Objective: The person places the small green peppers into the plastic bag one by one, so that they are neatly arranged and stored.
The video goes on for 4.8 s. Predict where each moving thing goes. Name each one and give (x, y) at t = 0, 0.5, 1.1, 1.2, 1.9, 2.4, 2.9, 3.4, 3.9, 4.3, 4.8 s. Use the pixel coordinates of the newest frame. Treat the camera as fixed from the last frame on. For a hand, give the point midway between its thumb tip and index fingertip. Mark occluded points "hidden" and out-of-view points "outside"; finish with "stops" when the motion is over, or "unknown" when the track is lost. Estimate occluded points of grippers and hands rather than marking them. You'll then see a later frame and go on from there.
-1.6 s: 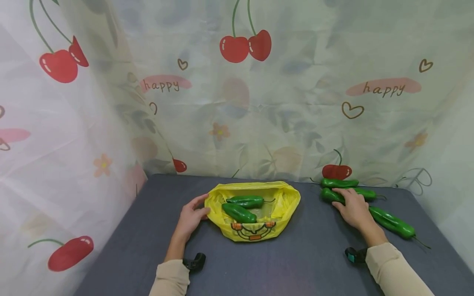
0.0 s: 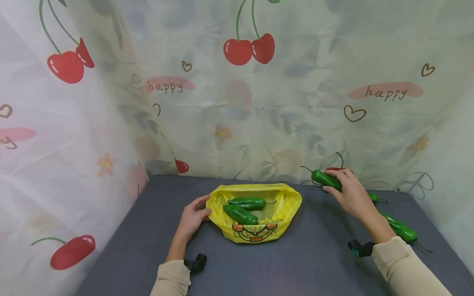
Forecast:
green pepper: (330, 182) (318, 178) (297, 181) (293, 182) (272, 186) (259, 192) (250, 193) (247, 197) (249, 204) stops
right hand: (322, 179) (309, 178) (290, 182) (286, 182) (266, 186) (254, 191) (246, 192) (243, 195) (242, 194) (242, 192) (247, 187)

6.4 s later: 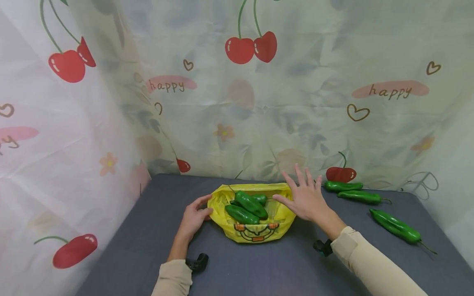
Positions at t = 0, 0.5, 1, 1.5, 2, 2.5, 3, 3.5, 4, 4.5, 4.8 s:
right hand: (278, 182) (290, 182) (304, 182) (317, 187) (331, 192) (346, 197) (360, 203) (377, 209) (380, 213) (380, 216) (383, 216)

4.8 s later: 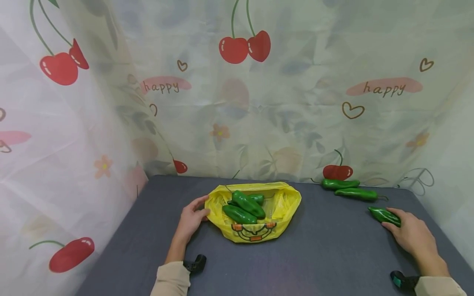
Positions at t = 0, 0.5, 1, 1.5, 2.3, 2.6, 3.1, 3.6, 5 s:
green pepper: (393, 221) (389, 217) (379, 207) (367, 199) (348, 190) (340, 185) (325, 180) (308, 180) (269, 190)
right hand: (380, 213) (377, 208) (367, 200) (354, 193) (336, 186) (329, 182) (316, 178) (301, 177) (264, 186)

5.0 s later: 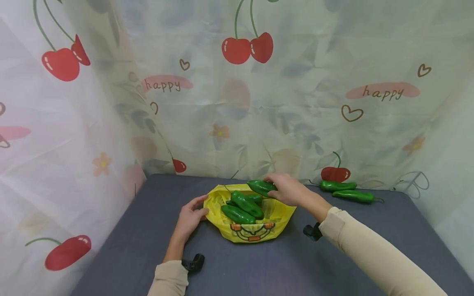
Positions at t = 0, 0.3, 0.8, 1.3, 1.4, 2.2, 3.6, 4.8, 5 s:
green pepper: (268, 190) (265, 192) (265, 193) (265, 203) stops

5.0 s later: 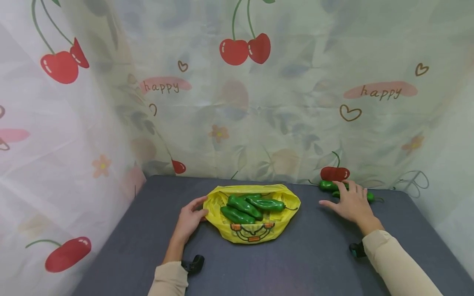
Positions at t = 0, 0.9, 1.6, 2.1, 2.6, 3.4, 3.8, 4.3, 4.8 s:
slender green pepper: (355, 196) (355, 196) (354, 195) (355, 195) (356, 190) (347, 182) (338, 179) (321, 179) (302, 174)
right hand: (324, 190) (339, 190) (346, 192) (349, 193) (350, 188) (342, 180) (334, 178) (318, 178) (300, 174)

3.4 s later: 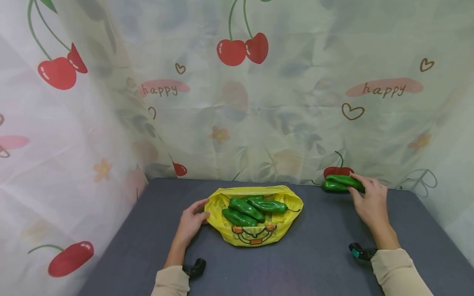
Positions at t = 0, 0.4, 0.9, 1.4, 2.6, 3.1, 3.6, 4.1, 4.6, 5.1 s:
slender green pepper: (350, 183) (341, 179) (324, 180) (303, 175) (267, 190) (260, 202) (260, 209) (261, 214) (261, 220) (261, 219)
right hand: (345, 180) (337, 178) (320, 178) (302, 175) (268, 188) (262, 199) (259, 205) (260, 209) (261, 206) (260, 198)

